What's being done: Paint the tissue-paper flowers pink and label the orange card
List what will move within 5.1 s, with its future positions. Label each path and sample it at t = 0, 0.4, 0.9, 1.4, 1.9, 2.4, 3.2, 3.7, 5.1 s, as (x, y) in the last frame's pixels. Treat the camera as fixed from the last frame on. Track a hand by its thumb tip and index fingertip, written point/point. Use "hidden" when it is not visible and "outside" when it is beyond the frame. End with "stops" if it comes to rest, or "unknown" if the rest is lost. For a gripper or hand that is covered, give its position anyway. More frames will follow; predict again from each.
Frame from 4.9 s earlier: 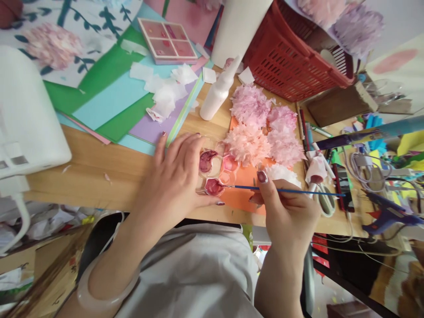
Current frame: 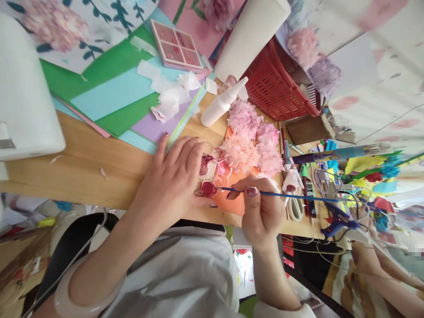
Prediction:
thin blue paintbrush: (273, 194) (267, 192) (267, 192) (266, 194) (269, 180) (270, 181) (274, 196) (261, 176) (270, 185)
left hand: (211, 191)/(207, 148) (212, 188)/(208, 147) (212, 188)/(211, 146) (214, 190)/(210, 148) (213, 187)/(210, 148) (211, 188)/(211, 148) (210, 184)/(212, 145) (220, 191)/(212, 144) (212, 196)/(213, 144)
right hand: (242, 188)/(230, 193) (244, 186)/(232, 191) (237, 186)/(228, 191) (239, 189)/(230, 198) (236, 181)/(231, 190) (237, 180)/(231, 193) (239, 188)/(231, 192) (242, 176)/(234, 190) (239, 181)/(238, 194)

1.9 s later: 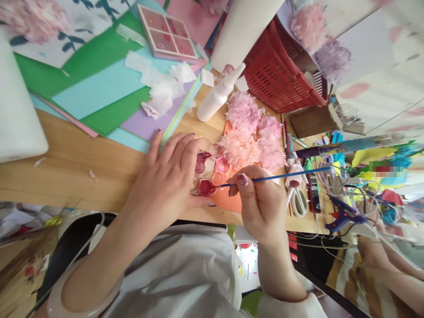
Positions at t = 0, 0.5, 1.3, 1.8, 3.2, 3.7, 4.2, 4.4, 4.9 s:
thin blue paintbrush: (270, 178) (271, 179) (275, 195) (261, 173) (271, 183) (276, 213) (285, 216) (284, 215) (260, 174)
left hand: (211, 185)/(206, 145) (210, 186)/(208, 144) (208, 182)/(208, 141) (219, 190)/(208, 141) (211, 194)/(209, 140) (213, 188)/(210, 141) (213, 188)/(212, 142) (213, 189)/(209, 143) (206, 186)/(210, 146)
right hand: (235, 179)/(229, 189) (235, 178)/(229, 193) (237, 187)/(229, 192) (241, 174)/(232, 189) (238, 179)/(236, 193) (234, 197)/(229, 199) (235, 198)/(229, 201) (236, 200)/(230, 203) (238, 168)/(232, 187)

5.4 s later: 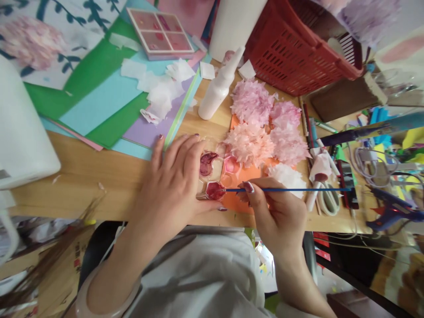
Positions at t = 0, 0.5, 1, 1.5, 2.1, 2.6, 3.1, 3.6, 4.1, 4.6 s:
thin blue paintbrush: (285, 190) (282, 208) (283, 208) (275, 203) (278, 191) (277, 191) (274, 197) (286, 200) (276, 210) (283, 213)
left hand: (215, 190)/(210, 145) (214, 192)/(209, 145) (214, 193)/(211, 145) (215, 191)/(212, 145) (213, 190)/(211, 146) (214, 193)/(213, 145) (215, 195)/(212, 145) (212, 199)/(214, 140) stops
right hand: (246, 186)/(242, 191) (250, 200)/(245, 203) (253, 201)/(245, 197) (248, 196)/(240, 200) (249, 181)/(255, 208) (250, 175)/(263, 214) (252, 175)/(253, 216) (277, 183)/(268, 214) (265, 201)/(257, 215) (274, 202)/(262, 216)

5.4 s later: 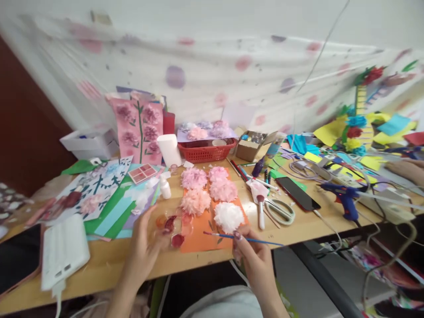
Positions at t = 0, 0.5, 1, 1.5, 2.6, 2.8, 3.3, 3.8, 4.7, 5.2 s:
thin blue paintbrush: (242, 238) (322, 228) (316, 210) (259, 271) (290, 275) (290, 277) (241, 259) (221, 262) (226, 277) (242, 267)
pink-stained white tissue: (259, 190) (259, 186) (258, 182) (191, 235) (222, 246) (227, 252) (190, 225) (175, 231) (179, 236) (158, 227)
right hand: (237, 232)/(236, 244) (325, 226)/(317, 233) (318, 208)/(306, 213) (267, 275)/(263, 282) (260, 270)/(252, 269) (257, 267)/(259, 282) (252, 264)/(248, 256) (240, 264)/(232, 265) (231, 280)/(222, 278) (262, 275)/(250, 287)

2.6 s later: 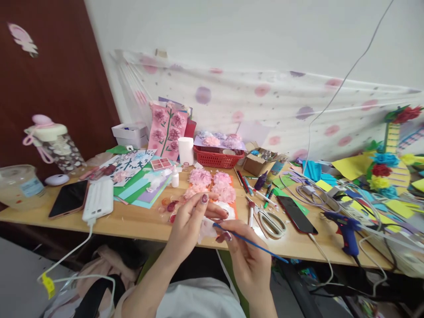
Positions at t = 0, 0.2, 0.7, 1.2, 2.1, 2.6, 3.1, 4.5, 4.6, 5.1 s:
thin blue paintbrush: (246, 241) (247, 245) (218, 232) (202, 230) (204, 242) (217, 237) (210, 240) (242, 203) (241, 202) (238, 207)
pink-stained white tissue: (208, 228) (211, 235) (188, 209) (175, 211) (177, 215) (164, 199) (189, 216) (204, 259) stops
left hand: (208, 194)/(216, 196) (215, 202)/(222, 211) (198, 199)/(196, 201) (186, 201)/(185, 203) (192, 209)/(192, 211) (169, 187)/(166, 185) (167, 193)/(190, 184) (209, 228)/(216, 226) stops
right hand: (228, 236)/(220, 230) (226, 234)/(224, 243) (225, 236)/(224, 232) (216, 234)/(210, 234) (206, 243)/(201, 244) (229, 244)/(220, 254) (217, 242)/(205, 258) (238, 193)/(232, 211) (236, 194)/(232, 211) (232, 197)/(231, 216)

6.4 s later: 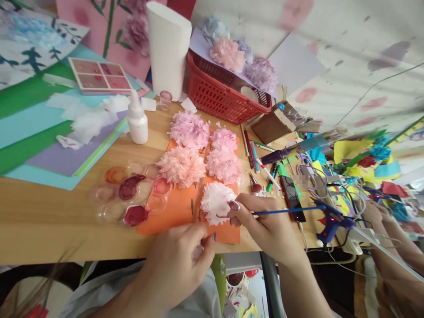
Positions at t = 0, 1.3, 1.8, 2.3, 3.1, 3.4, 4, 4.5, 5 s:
thin blue paintbrush: (268, 212) (276, 221) (268, 222) (269, 232) (295, 228) (272, 171) (245, 146) stops
pink-stained white tissue: (197, 252) (199, 252) (207, 252) (210, 252) (205, 256) (203, 265) outside (26, 170) (26, 170)
white-handled makeup brush: (256, 191) (256, 191) (256, 191) (256, 191) (256, 191) (256, 191) (254, 197) (258, 194) (275, 211)
left hand: (205, 236)/(202, 253) (204, 234)/(196, 255) (205, 233)/(193, 254) (206, 234)/(194, 255) (206, 236)/(192, 252) (211, 241)/(191, 256) (28, 107)/(45, 106) (32, 191)/(33, 175) (101, 197)/(95, 204)
right hand: (235, 197)/(240, 218) (255, 198)/(243, 213) (255, 205)/(239, 220) (255, 209)/(239, 225) (282, 207)/(274, 212) (273, 169)/(266, 165) (257, 205)/(256, 202) (267, 209)/(256, 198) (265, 226)/(263, 211)

